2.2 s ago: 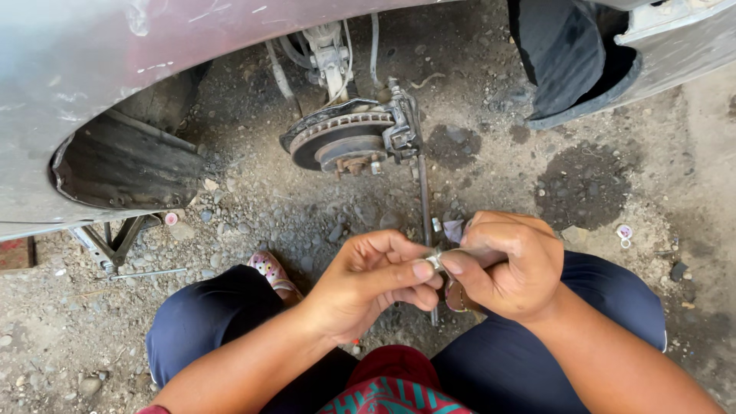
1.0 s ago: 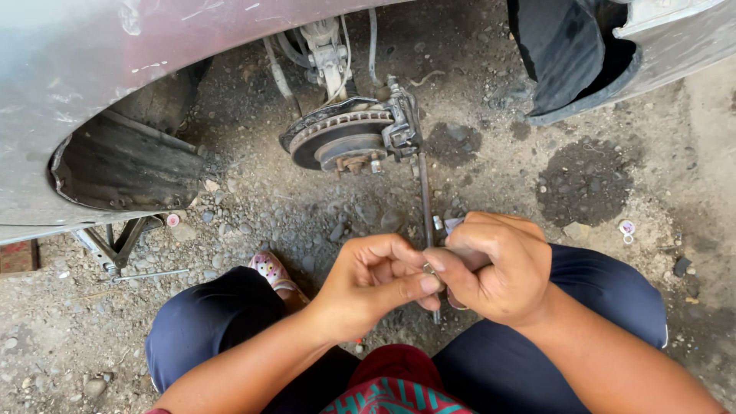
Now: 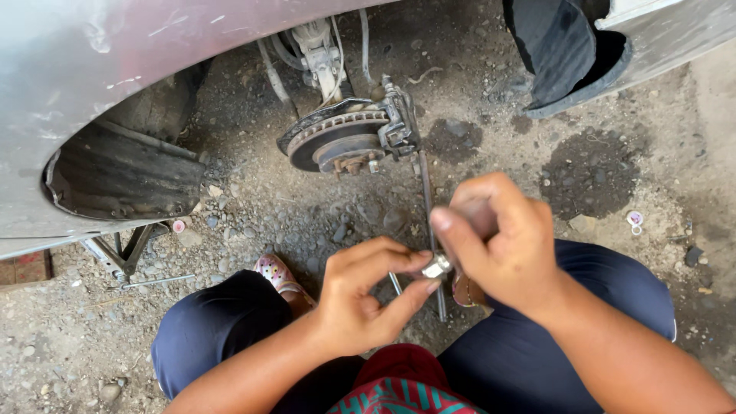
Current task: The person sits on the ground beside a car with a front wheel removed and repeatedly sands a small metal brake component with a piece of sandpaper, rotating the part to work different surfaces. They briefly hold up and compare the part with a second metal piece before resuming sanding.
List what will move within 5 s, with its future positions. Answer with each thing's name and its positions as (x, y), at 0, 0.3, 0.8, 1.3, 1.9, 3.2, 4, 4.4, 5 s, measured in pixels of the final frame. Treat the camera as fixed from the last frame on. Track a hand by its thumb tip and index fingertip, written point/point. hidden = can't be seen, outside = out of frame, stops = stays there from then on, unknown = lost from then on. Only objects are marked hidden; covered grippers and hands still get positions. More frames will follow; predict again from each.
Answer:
small shiny metal nut: (437, 267) (418, 241) (409, 234) (407, 228) (418, 231) (424, 239) (437, 260) (438, 251) (419, 235)
folded brown sandpaper: (477, 221) (490, 221) (485, 216) (473, 200) (445, 222) (450, 252) (459, 239) (498, 192) (445, 249)
left hand: (430, 290)/(427, 267) (403, 255)/(409, 230) (395, 246)/(404, 226) (396, 237)/(400, 221) (413, 252)/(413, 226) (426, 263)/(427, 234) (430, 268)/(429, 241) (427, 269)/(430, 238) (419, 256)/(420, 230)
right hand: (444, 209)/(464, 204) (489, 212)/(492, 194) (494, 200)/(487, 202) (478, 206)/(455, 182) (452, 229)/(438, 179) (455, 224)/(461, 218) (452, 221)/(461, 215) (509, 155)/(509, 163) (444, 230)/(457, 219)

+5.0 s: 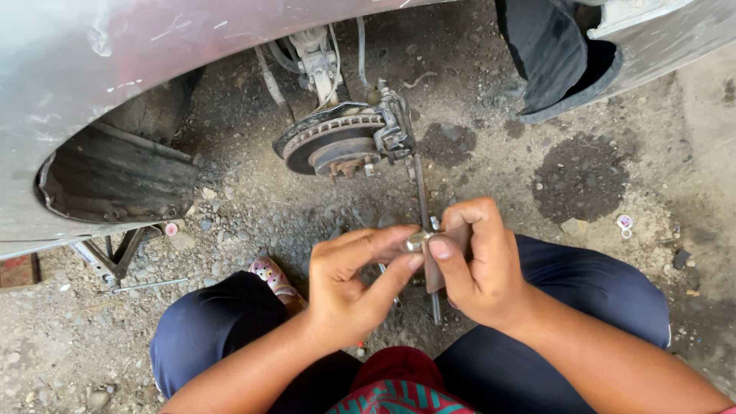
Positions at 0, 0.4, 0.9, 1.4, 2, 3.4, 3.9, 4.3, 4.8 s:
small shiny metal nut: (419, 241) (434, 265) (419, 244) (431, 260) (424, 250) (392, 251) (365, 228) (378, 257) (406, 236)
folded brown sandpaper: (444, 255) (454, 247) (444, 257) (455, 249) (450, 251) (449, 236) (444, 241) (445, 243) (439, 256)
left hand: (418, 263)/(419, 236) (428, 276)/(429, 247) (419, 264)/(420, 235) (429, 275)/(428, 246) (423, 268)/(425, 241) (393, 260)/(393, 233) (358, 247)/(362, 222) (374, 259)/(377, 233) (402, 259)/(405, 233)
right hand: (443, 236)/(456, 226) (450, 229)/(463, 218) (441, 239)/(453, 228) (451, 231)/(463, 223) (445, 228)/(458, 222) (425, 232)/(448, 218) (422, 240)/(443, 223) stops

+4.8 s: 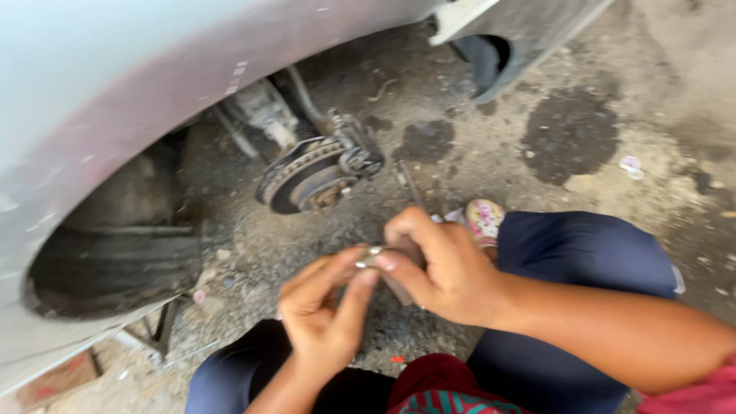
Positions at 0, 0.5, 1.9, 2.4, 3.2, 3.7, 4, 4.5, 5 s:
small shiny metal nut: (369, 256) (375, 268) (394, 285) (363, 257) (378, 263) (368, 263) (363, 254) (391, 276) (363, 260)
folded brown sandpaper: (400, 267) (402, 258) (410, 253) (400, 263) (419, 240) (402, 257) (399, 264) (408, 248) (402, 260)
left hand: (371, 278)/(367, 254) (382, 283)/(376, 260) (389, 290)/(378, 267) (372, 276)/(362, 254) (374, 281)/(365, 255) (375, 279)/(368, 256) (368, 275)/(362, 252) (387, 284)/(384, 260) (366, 281)/(364, 256)
right hand: (385, 254)/(398, 241) (386, 249)/(397, 235) (390, 244)/(401, 237) (385, 251)/(398, 243) (409, 215)/(420, 213) (383, 247)/(397, 236) (378, 257)/(395, 244) (384, 245)/(399, 233) (382, 253)/(398, 241)

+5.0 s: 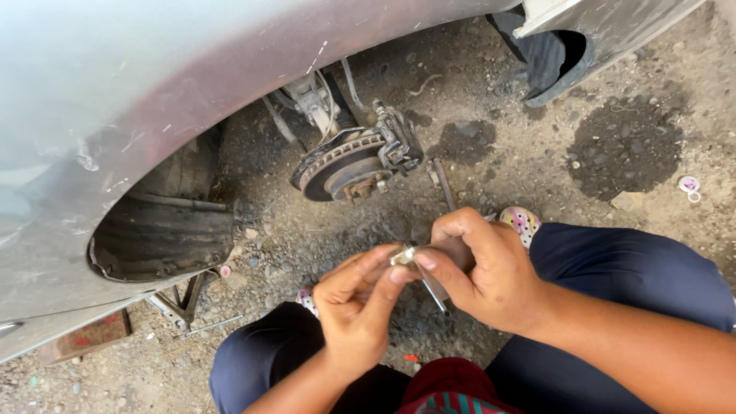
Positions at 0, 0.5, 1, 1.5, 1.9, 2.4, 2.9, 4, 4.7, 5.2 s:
small shiny metal nut: (404, 256) (425, 272) (404, 250) (406, 255) (427, 273) (430, 269) (425, 255) (443, 277) (426, 271) (405, 238)
folded brown sandpaper: (446, 261) (453, 252) (444, 263) (449, 266) (480, 225) (476, 234) (469, 248) (464, 237) (454, 249) (473, 249)
left hand: (405, 278)/(405, 253) (425, 283)/(426, 258) (405, 273)/(404, 249) (405, 279)/(405, 249) (424, 291)/(423, 264) (426, 284)/(421, 259) (425, 271)/(426, 247) (439, 289)/(440, 266) (424, 278)/(427, 256) (396, 253)/(401, 227)
right hand: (426, 251)/(444, 241) (428, 245)/(446, 237) (418, 257)/(438, 246) (425, 263)/(448, 252) (463, 196)/(487, 193) (450, 216)/(472, 210) (445, 226)/(466, 219) (440, 221)/(462, 216) (428, 239)/(448, 232) (473, 225)/(467, 217)

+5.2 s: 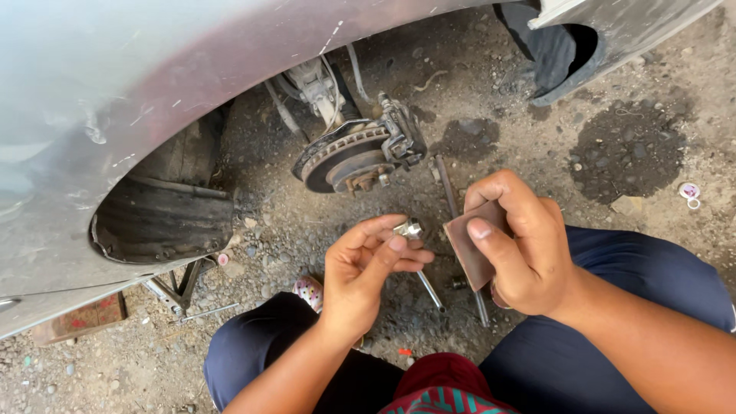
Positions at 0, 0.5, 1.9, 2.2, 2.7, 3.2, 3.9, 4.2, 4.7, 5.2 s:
small shiny metal nut: (407, 230) (417, 252) (437, 273) (409, 243) (417, 242) (415, 247) (411, 242) (411, 241) (437, 268) (407, 238)
folded brown sandpaper: (476, 241) (452, 254) (499, 182) (459, 249) (451, 258) (450, 253) (449, 254) (448, 256) (459, 241) (447, 252)
left hand: (398, 244)/(404, 218) (418, 274)/(421, 245) (431, 287)/(432, 259) (403, 262)/(401, 229) (413, 265)/(409, 233) (421, 271)/(417, 241) (415, 266)/(412, 236) (416, 267)/(412, 237) (429, 277)/(426, 248) (414, 263)/(408, 235)
right hand: (477, 218)/(472, 210) (432, 239)/(450, 229) (487, 146)/(508, 150) (444, 241)/(460, 229) (429, 250)/(448, 243) (430, 240)/(451, 229) (432, 242)/(452, 229) (427, 247)/(449, 232) (436, 227)/(457, 217) (429, 239)/(447, 227)

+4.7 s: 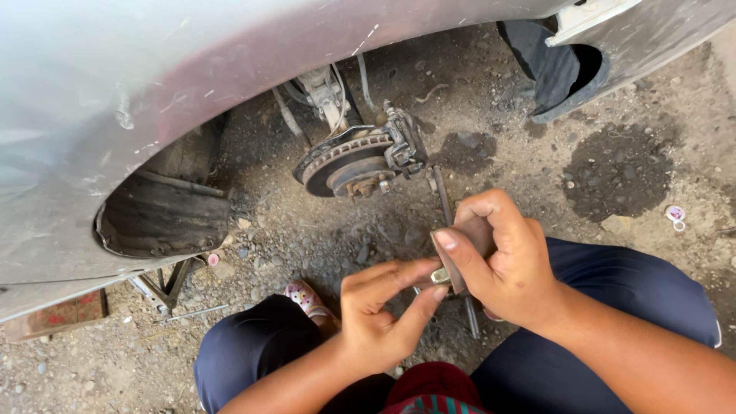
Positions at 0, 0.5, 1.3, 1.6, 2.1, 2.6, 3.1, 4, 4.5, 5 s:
small shiny metal nut: (440, 275) (412, 244) (441, 278) (432, 271) (450, 284) (455, 284) (445, 280) (426, 266) (432, 266) (417, 257)
folded brown sandpaper: (463, 248) (451, 259) (458, 250) (456, 254) (527, 178) (482, 233) (471, 258) (468, 284) (525, 233) (452, 268)
left hand: (432, 283)/(430, 254) (417, 268)/(413, 241) (432, 283)/(429, 257) (427, 278)/(426, 252) (440, 299)/(444, 272) (446, 300)/(445, 275) (443, 295)/(444, 269) (423, 283)/(412, 255) (429, 283)/(425, 255) (418, 279)/(418, 254)
right hand: (441, 234)/(462, 225) (434, 245)/(452, 234) (435, 238)/(452, 230) (434, 243)/(453, 234) (521, 147)/(537, 160) (467, 206)/(494, 201) (451, 243)/(477, 236) (449, 271)/(471, 259) (528, 214)/(534, 200) (439, 256)/(457, 241)

